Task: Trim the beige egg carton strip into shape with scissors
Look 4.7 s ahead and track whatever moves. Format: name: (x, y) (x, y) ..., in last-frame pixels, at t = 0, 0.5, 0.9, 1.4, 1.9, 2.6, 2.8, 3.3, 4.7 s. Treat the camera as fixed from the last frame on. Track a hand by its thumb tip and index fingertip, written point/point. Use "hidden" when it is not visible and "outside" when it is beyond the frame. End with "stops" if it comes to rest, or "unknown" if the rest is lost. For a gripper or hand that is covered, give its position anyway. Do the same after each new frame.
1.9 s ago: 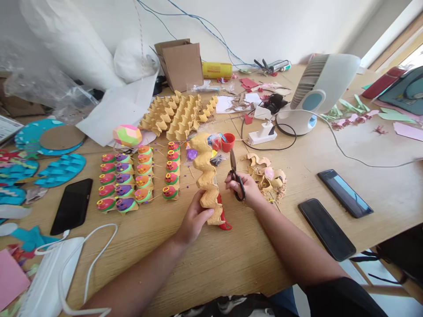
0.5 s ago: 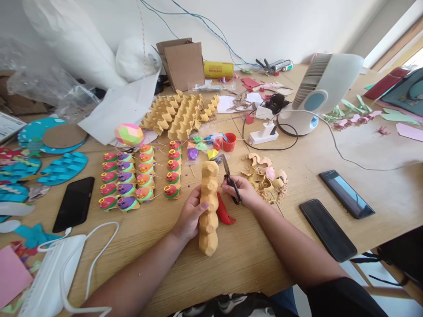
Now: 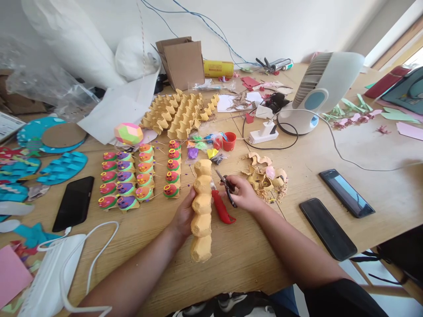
beige egg carton strip: (202, 211) (199, 215) (200, 215) (201, 216) (196, 215) (197, 210) (196, 210) (195, 209) (182, 217)
black-handled scissors: (225, 184) (218, 188) (218, 189) (219, 188) (222, 185) (216, 190) (215, 190) (216, 189) (219, 186)
left hand: (196, 185)/(206, 191) (194, 183)/(204, 193) (194, 184)/(207, 189) (194, 185)/(207, 192) (197, 185)/(202, 186) (196, 185)/(202, 181) (196, 185)/(202, 181) (196, 186)/(200, 181) (199, 193)/(196, 189)

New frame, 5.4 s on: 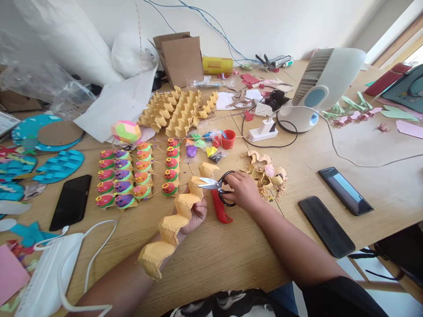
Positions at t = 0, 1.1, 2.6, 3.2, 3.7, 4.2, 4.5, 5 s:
beige egg carton strip: (180, 216) (178, 216) (186, 216) (186, 216) (189, 216) (194, 203) (194, 204) (194, 208)
black-handled scissors: (218, 185) (218, 185) (220, 185) (219, 189) (219, 193) stops
left hand: (196, 190)/(196, 183) (198, 189)/(196, 182) (196, 188)/(195, 187) (192, 187)/(190, 188) (190, 185)/(192, 188) (191, 186)/(193, 191) (191, 186)/(194, 192) (191, 186)/(196, 194)
right hand: (218, 191)/(224, 186) (218, 191)/(224, 187) (218, 191)/(223, 187) (219, 195)/(228, 197) (215, 203)/(228, 201) (214, 207)/(225, 205) stops

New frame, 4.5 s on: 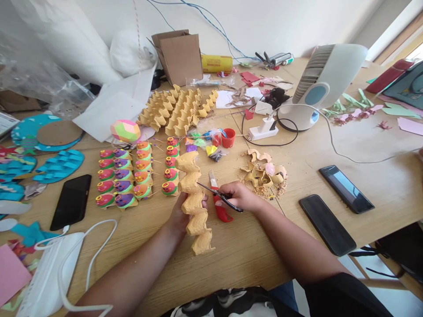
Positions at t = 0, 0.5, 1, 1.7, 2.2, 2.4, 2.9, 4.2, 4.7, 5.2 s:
beige egg carton strip: (194, 203) (194, 207) (189, 214) (212, 206) (215, 209) (215, 210) (213, 207) (217, 197) (216, 200) (211, 199)
black-handled scissors: (219, 194) (219, 194) (223, 189) (235, 171) (237, 170) (236, 170) (237, 172) (237, 172) (233, 176) (233, 176)
left hand: (191, 185)/(194, 191) (191, 184)/(196, 193) (191, 187)/(194, 193) (206, 188)/(213, 185) (209, 192)/(212, 190) (209, 192)/(212, 190) (205, 189)/(210, 189) (209, 188)/(213, 183) (211, 190)/(214, 185) (206, 185)/(209, 180)
right hand: (213, 206)/(225, 203) (213, 206)/(226, 203) (216, 202)/(230, 198) (220, 186)/(225, 180) (222, 185)/(225, 180) (222, 188)/(225, 182) (223, 178)/(231, 176) (220, 186)/(227, 180) (218, 192)/(227, 182) (219, 187)/(226, 182)

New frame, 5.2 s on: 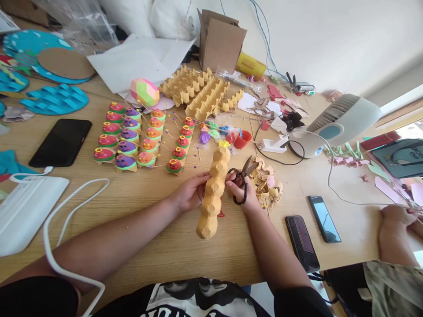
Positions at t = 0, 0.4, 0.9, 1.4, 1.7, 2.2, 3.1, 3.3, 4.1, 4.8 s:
beige egg carton strip: (214, 190) (217, 192) (221, 186) (213, 183) (209, 181) (209, 182) (208, 184) (209, 184) (208, 178) (208, 177)
black-handled scissors: (242, 176) (244, 174) (248, 172) (233, 179) (224, 182) (224, 182) (237, 173) (233, 177) (231, 180) (227, 182)
left hand: (213, 176)/(217, 172) (215, 179)/(220, 176) (218, 185)/(223, 175) (210, 173)/(215, 173) (207, 169)/(210, 169) (206, 168)/(209, 170) (207, 171)/(210, 174) (206, 172)/(209, 177) (203, 169)/(210, 169) (204, 169)/(208, 168)
right hand: (226, 182)/(232, 179) (227, 183)/(232, 180) (231, 178)/(236, 177) (221, 185)/(227, 181) (220, 188)/(224, 182) (224, 185)/(226, 183) (228, 176)/(236, 178) (226, 178)/(233, 178) (221, 184)/(232, 191) (220, 187)/(230, 193)

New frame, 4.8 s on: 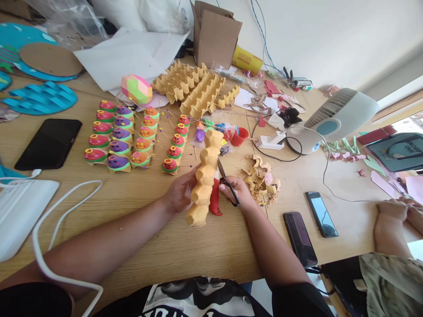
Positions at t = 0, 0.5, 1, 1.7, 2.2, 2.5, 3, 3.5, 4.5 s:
beige egg carton strip: (205, 176) (205, 177) (206, 179) (199, 186) (195, 193) (193, 194) (193, 194) (192, 194) (193, 200)
black-handled scissors: (224, 180) (224, 181) (225, 182) (220, 187) (223, 186) (222, 189) (223, 189) (223, 188) (232, 174)
left hand: (201, 168)/(204, 167) (202, 168)/(205, 168) (201, 167)/(205, 170) (193, 161)/(202, 168) (192, 160)/(200, 172) (193, 162)/(200, 174) (193, 162)/(199, 174) (193, 161)/(199, 173) (199, 165)/(203, 177)
right hand: (217, 186)/(227, 191) (216, 189)/(228, 191) (218, 187)/(227, 192) (213, 197)/(228, 197) (218, 193)/(226, 196) (216, 200)/(229, 198) (216, 199)/(232, 197) (216, 198)/(232, 196) (224, 177)/(229, 174)

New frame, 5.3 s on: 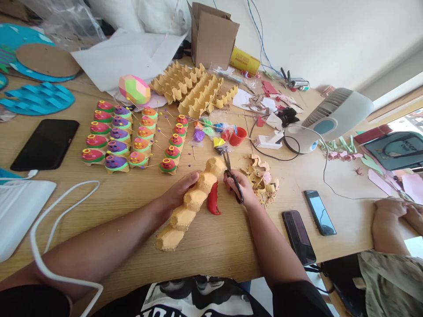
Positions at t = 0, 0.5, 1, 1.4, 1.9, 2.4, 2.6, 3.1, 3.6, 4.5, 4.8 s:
beige egg carton strip: (193, 201) (193, 201) (193, 202) (193, 202) (193, 202) (202, 196) (211, 191) (220, 185) (230, 174) (228, 179) (227, 179)
black-handled scissors: (230, 173) (229, 172) (228, 173) (228, 172) (227, 172) (236, 172) (232, 174) (242, 168) (254, 163) (251, 167) (250, 168)
left hand: (205, 170)/(202, 178) (204, 174)/(205, 178) (200, 174)/(203, 182) (200, 174)/(203, 182) (200, 172)/(203, 181) (200, 170)/(207, 177) (202, 171)/(210, 174) (208, 177)/(215, 172) (209, 191)/(221, 173) (215, 197)/(222, 180) (215, 198)/(220, 183)
right hand: (224, 178)/(227, 182) (224, 178)/(228, 182) (223, 178)/(227, 183) (222, 178)/(227, 184) (220, 179)/(229, 184) (220, 181)/(228, 179) (216, 190)/(224, 184) (226, 180)/(231, 178) (240, 170)/(242, 173) (237, 177)/(239, 175) (237, 178)/(239, 175)

